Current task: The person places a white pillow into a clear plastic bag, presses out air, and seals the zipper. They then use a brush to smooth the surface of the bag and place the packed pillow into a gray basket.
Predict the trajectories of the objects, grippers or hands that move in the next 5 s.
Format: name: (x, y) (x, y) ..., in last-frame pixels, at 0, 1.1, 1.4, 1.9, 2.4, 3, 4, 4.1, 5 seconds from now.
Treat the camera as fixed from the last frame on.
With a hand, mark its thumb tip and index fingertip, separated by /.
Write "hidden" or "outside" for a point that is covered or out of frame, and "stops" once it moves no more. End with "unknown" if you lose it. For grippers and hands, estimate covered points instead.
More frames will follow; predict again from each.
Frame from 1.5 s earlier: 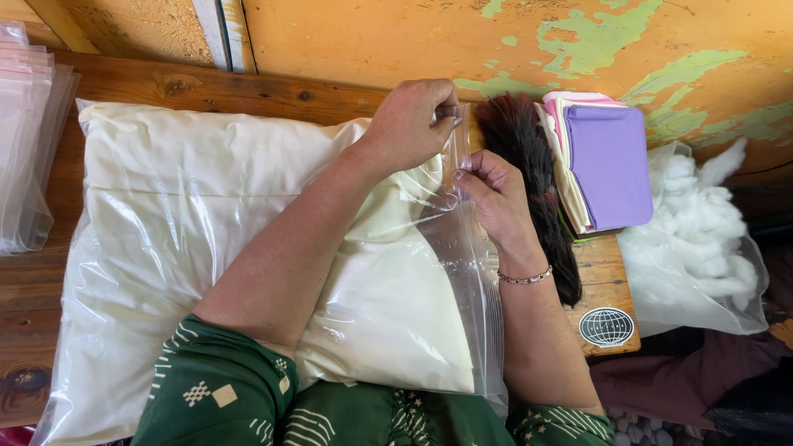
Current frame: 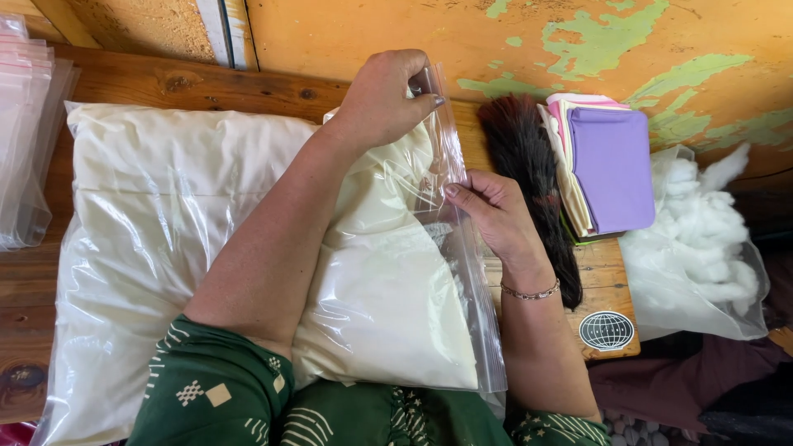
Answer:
white pillow in clear zip bag: (266, 254) (263, 227) (282, 224) (274, 237) (272, 236) (263, 251) (266, 247) (265, 244) (264, 238)
left hand: (441, 99)/(423, 99) (500, 190)/(505, 181) (461, 286)/(450, 249) (454, 302)/(446, 251) (455, 310)/(445, 257) (467, 297)/(473, 288) (455, 308)/(459, 306) stops
right hand: (446, 188)/(445, 202) (443, 166)/(448, 156) (444, 164)/(447, 167) (438, 206)/(454, 221) (474, 279)/(471, 287) (466, 308)/(461, 319) (474, 351)/(475, 359) (475, 353)/(477, 362) (468, 329)/(469, 335)

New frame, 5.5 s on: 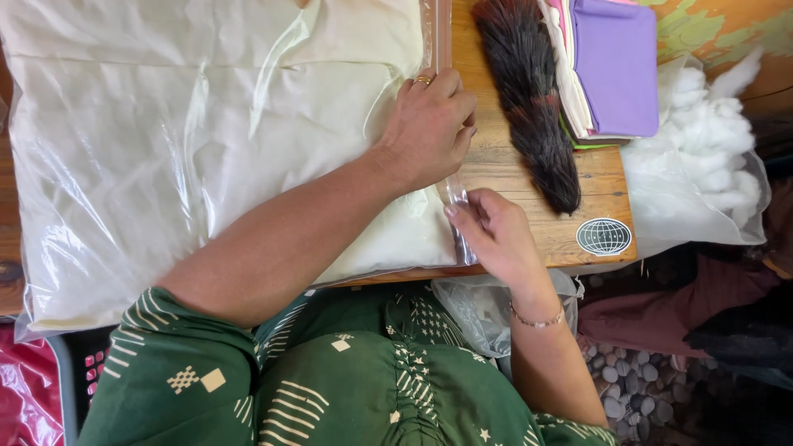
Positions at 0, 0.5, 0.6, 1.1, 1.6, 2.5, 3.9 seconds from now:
left hand: (466, 125)/(463, 125) (464, 114)/(461, 113) (464, 114)/(462, 113) (468, 103)/(461, 96) (467, 90)/(460, 87) (463, 72)/(455, 76) (463, 97)/(429, 53)
right hand: (448, 213)/(453, 211) (442, 189)/(456, 203) (438, 179)/(454, 192) (436, 166)/(458, 178) (435, 148)/(449, 164) (435, 110)/(441, 121) (441, 152)/(453, 167)

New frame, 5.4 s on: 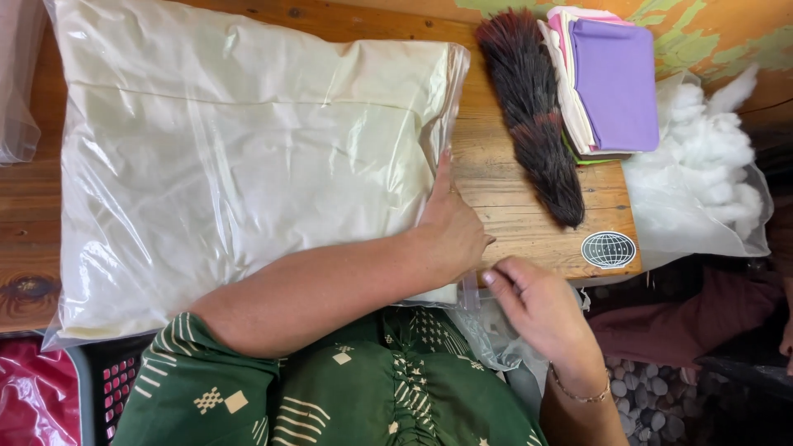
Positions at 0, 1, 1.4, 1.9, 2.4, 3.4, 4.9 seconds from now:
white pillow in clear zip bag: (254, 171) (255, 170) (256, 170) (257, 168) (256, 165) (267, 175) (322, 181)
dark feather duster brush: (530, 118) (530, 118) (530, 118) (530, 118) (530, 118) (530, 118) (469, 105)
left hand: (493, 240)/(464, 226) (487, 260)/(462, 251) (485, 265)/(458, 253) (479, 272)/(456, 259) (476, 269)/(458, 248) (549, 120)/(531, 130) (366, 246)/(314, 163)
right hand: (482, 278)/(495, 285) (459, 153)/(440, 122) (470, 99)/(461, 75) (453, 153)/(438, 110) (454, 96)/(432, 67) (466, 243)/(471, 243) (509, 196)/(501, 167)

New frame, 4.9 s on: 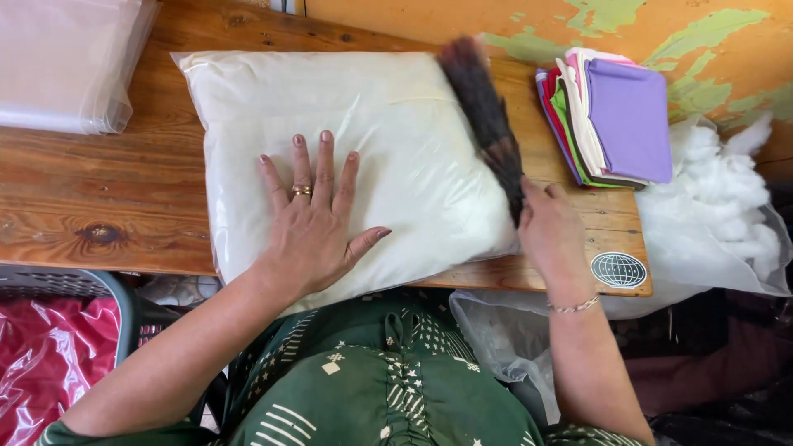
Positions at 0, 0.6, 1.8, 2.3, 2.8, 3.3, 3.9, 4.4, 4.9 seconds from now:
white pillow in clear zip bag: (353, 167) (360, 165) (363, 180) (365, 179) (521, 55) (391, 154) (383, 160) (385, 153) (376, 156)
dark feather duster brush: (489, 126) (372, 117) (485, 165) (517, 348) (504, 184) (639, 278) (455, 162) (312, 181) (446, 111)
left hand: (386, 231)/(349, 152) (356, 237)/(323, 138) (344, 114)/(319, 75) (360, 97)/(312, 75) (455, 6)/(493, 27) (408, 265)/(407, 220) (399, 208)/(372, 159) (411, 209)/(389, 143) (397, 208)/(358, 123)
right hand: (520, 205)/(514, 178) (451, 203)/(429, 172) (535, 264)/(535, 240) (657, 427)/(619, 387) (557, 249)/(549, 228) (679, 354)/(678, 328) (514, 257)/(505, 223) (447, 231)/(424, 196) (493, 203)/(489, 165)

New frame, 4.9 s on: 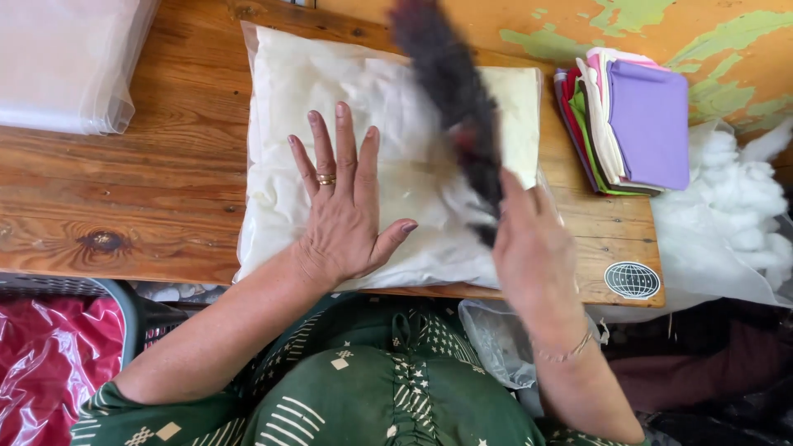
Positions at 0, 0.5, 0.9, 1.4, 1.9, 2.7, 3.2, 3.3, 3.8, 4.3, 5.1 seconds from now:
white pillow in clear zip bag: (394, 167) (397, 166) (399, 164) (387, 164) (349, 159) (397, 179) (385, 184) (388, 186) (380, 181) stops
dark feather duster brush: (461, 111) (566, 176) (430, 184) (543, 168) (438, 49) (462, 151) (429, 166) (400, 202) (460, 139) (560, 131) (537, 122)
left hand: (415, 222)/(376, 132) (423, 210)/(388, 146) (424, 211)/(381, 149) (373, 198)/(339, 137) (368, 212)/(321, 170) (398, 213)/(358, 139) (376, 197)/(311, 147) (379, 193)/(309, 139) (410, 206)/(369, 137) (411, 215)/(374, 145) unknown
right hand: (513, 216)/(509, 176) (580, 261)/(580, 234) (524, 278)/(515, 245) (542, 249)/(555, 232) (540, 138)/(524, 102) (541, 249)/(527, 218) (531, 276)/(528, 245) (504, 289)/(496, 254) (537, 260)/(532, 225) (582, 211)/(580, 182) (565, 220)/(568, 184)

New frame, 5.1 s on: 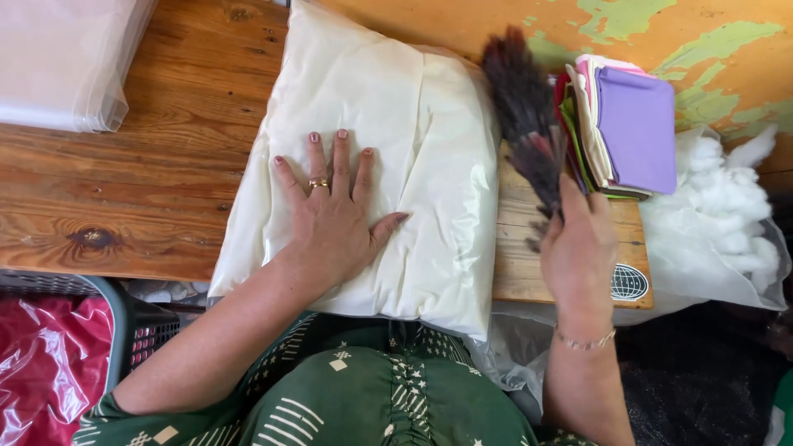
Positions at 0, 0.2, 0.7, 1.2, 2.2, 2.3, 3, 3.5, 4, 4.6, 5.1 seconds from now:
white pillow in clear zip bag: (375, 182) (375, 182) (368, 194) (370, 221) outside outside outside outside outside outside (37, 392)
dark feather duster brush: (528, 126) (400, 170) (537, 147) (519, 182) stops
right hand: (556, 223)/(559, 188) (498, 273)/(479, 228) (531, 222)/(562, 203) (471, 262)/(472, 226) outside outside (70, 371)/(27, 333) (86, 396)/(82, 348) (115, 376)/(112, 346) (133, 350)/(118, 309) (214, 272)/(189, 238)

